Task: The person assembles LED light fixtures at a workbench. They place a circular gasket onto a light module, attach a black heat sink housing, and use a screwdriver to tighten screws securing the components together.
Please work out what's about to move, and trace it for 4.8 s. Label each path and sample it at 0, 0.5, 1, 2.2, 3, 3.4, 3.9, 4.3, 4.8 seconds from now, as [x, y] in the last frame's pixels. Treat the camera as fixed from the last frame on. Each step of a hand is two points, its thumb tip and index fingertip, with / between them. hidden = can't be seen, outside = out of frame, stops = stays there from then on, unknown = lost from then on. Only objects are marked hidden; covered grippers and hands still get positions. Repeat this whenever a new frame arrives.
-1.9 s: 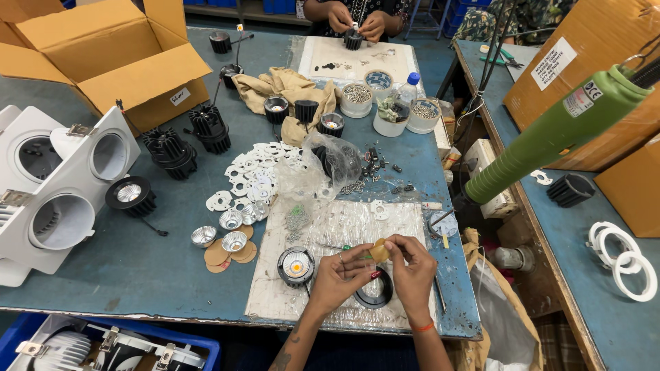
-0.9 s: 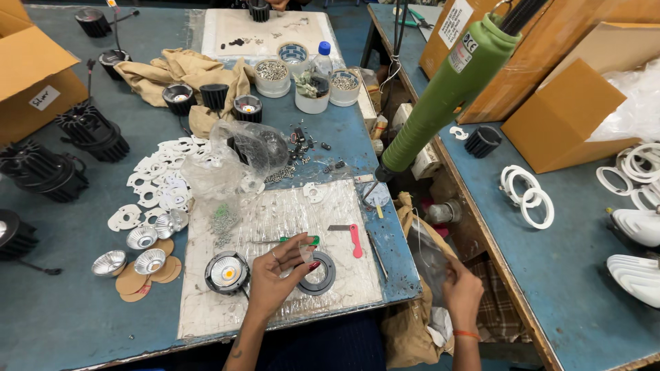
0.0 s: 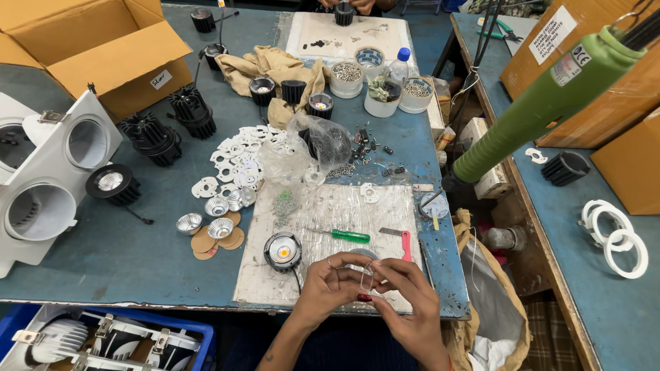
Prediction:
clear round lens: [366, 278] [359, 272] [360, 273] [358, 268] stops
left hand: [363, 292]/[368, 261] [369, 288]/[361, 255] [372, 294]/[364, 254] [359, 291]/[345, 242] [355, 287]/[347, 247] stops
right hand: [373, 297]/[377, 262] [384, 290]/[381, 264] [391, 277]/[387, 276] [360, 295]/[357, 277] [356, 289]/[353, 267] [357, 287]/[353, 267] [359, 293]/[359, 270] [355, 288]/[363, 259] [371, 278]/[380, 255]

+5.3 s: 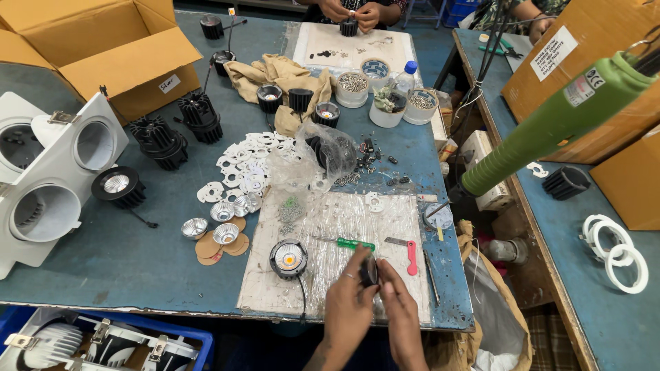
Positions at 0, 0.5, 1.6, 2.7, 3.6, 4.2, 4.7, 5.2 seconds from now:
black trim ring: [368, 271] [363, 268] [357, 268] [355, 268] [356, 268] [356, 265] stops
left hand: [374, 287]/[364, 247] [358, 279]/[346, 246] [352, 277]/[355, 276] [340, 280]/[338, 256] [345, 281]/[344, 263] [346, 281]/[342, 256] stops
right hand: [388, 285]/[383, 264] [409, 277]/[393, 265] [383, 274]/[385, 261] [362, 299]/[358, 278] [358, 289]/[360, 269] stops

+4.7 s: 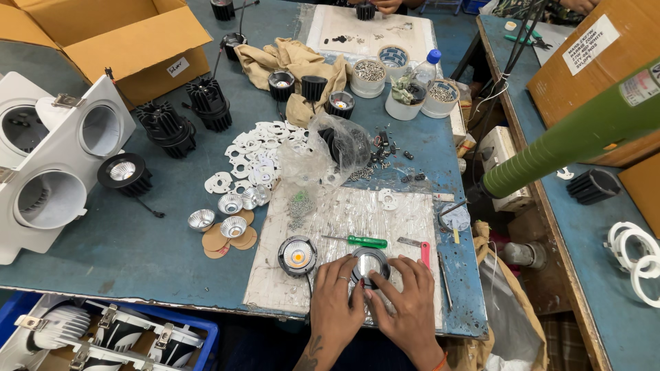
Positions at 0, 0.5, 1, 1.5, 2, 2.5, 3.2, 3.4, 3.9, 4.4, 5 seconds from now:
black trim ring: [369, 267] [369, 266] [367, 269] [368, 271] [363, 278] [362, 281] [360, 274] [358, 275] [367, 281] stops
clear round lens: [369, 267] [369, 266] [367, 268] [368, 270] [363, 277] [362, 280] [360, 273] [358, 274] hidden hidden hidden
LED module with black finned heat sink: [297, 257] [297, 257] [297, 257] [298, 262] [312, 272] [291, 263] [286, 265] [278, 263] [353, 272] [361, 275] [361, 278]
left hand: [359, 284]/[354, 259] [360, 283]/[355, 258] [330, 289]/[324, 267] [313, 277]/[282, 242] [325, 293]/[315, 248] [304, 282]/[286, 238] [303, 287]/[282, 241] [253, 256]/[283, 239] [352, 291]/[352, 250] [341, 294]/[380, 276] [360, 302]/[364, 255]
right hand: [368, 291]/[371, 272] [369, 291]/[372, 271] [367, 295]/[378, 266] [356, 292]/[387, 250] [359, 301]/[381, 248] [357, 305]/[380, 247] [356, 298]/[383, 240] [354, 299]/[383, 240] [355, 301]/[386, 243] [363, 303]/[389, 253] [363, 308]/[388, 254]

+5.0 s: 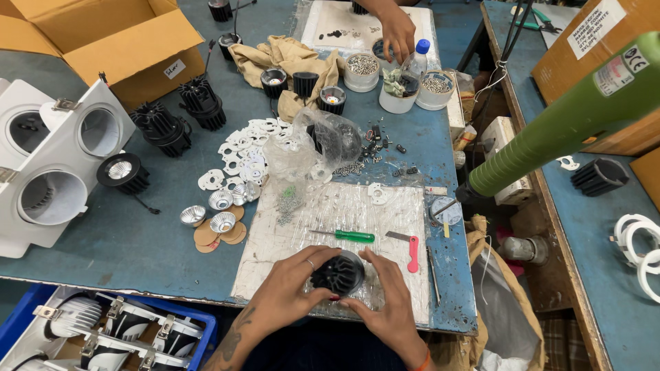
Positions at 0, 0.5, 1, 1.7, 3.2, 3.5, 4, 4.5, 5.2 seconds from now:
black trim ring: [345, 280] [352, 275] [353, 273] [341, 268] [342, 269] [341, 268] [341, 267] [342, 267] hidden
left hand: [334, 298]/[339, 251] [340, 290]/[351, 245] [348, 290]/[353, 242] [331, 282]/[341, 235] [336, 286]/[341, 244] [335, 285]/[338, 241] [337, 284]/[341, 241] [337, 284]/[341, 240] [333, 289]/[345, 242]
right hand: [341, 304]/[365, 250] [341, 297]/[373, 243] [343, 295]/[374, 241] [326, 290]/[364, 234] [334, 289]/[367, 234] stops

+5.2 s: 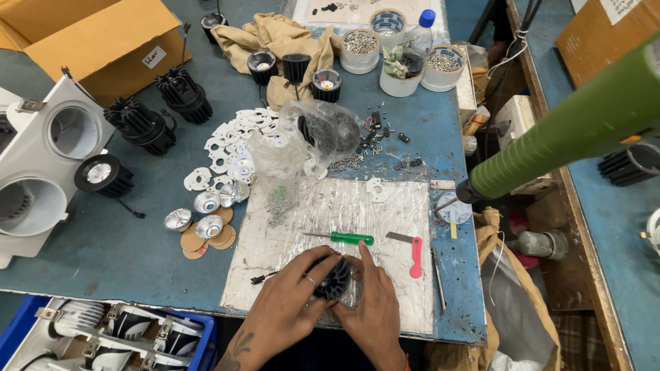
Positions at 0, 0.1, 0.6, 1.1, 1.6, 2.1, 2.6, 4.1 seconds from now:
green-handled screwdriver: [342, 237] [342, 237] [342, 237] [342, 237] [342, 237] [342, 237] [342, 237] [379, 236]
left hand: [324, 307]/[337, 256] [324, 309]/[337, 258] [322, 309]/[332, 257] [327, 300]/[331, 252] [331, 299]/[334, 251] [333, 299]/[335, 251] [250, 247]/[251, 228] [225, 272]/[225, 266]
right hand: [325, 300]/[364, 243] [327, 299]/[364, 243] [330, 301]/[362, 243] [329, 301]/[362, 243] [331, 299]/[364, 243] [329, 300]/[363, 241] [359, 284]/[377, 246] [378, 244]/[382, 233]

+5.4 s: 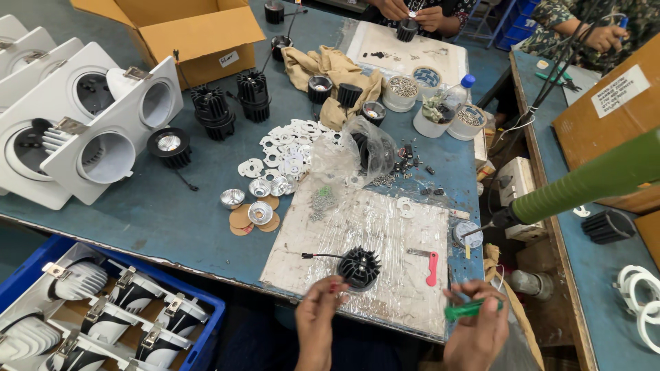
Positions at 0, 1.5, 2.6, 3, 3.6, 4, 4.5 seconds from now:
green-handled screwdriver: [469, 308] [418, 302] [386, 322] [420, 299] [409, 306] stops
small screw: [339, 288] [330, 278] [372, 311] [373, 307] stops
left hand: [332, 288]/[340, 281] [329, 284]/[337, 289] [368, 311]/[369, 306] [369, 309]/[366, 305] [365, 308]/[366, 303] [366, 309]/[367, 304] [371, 308]/[372, 302]
right hand: [485, 298]/[473, 297] [384, 296]/[412, 266] [381, 316]/[377, 303] [412, 305]/[410, 285] [420, 313]/[429, 289] [419, 313]/[428, 288] [410, 313]/[422, 290]

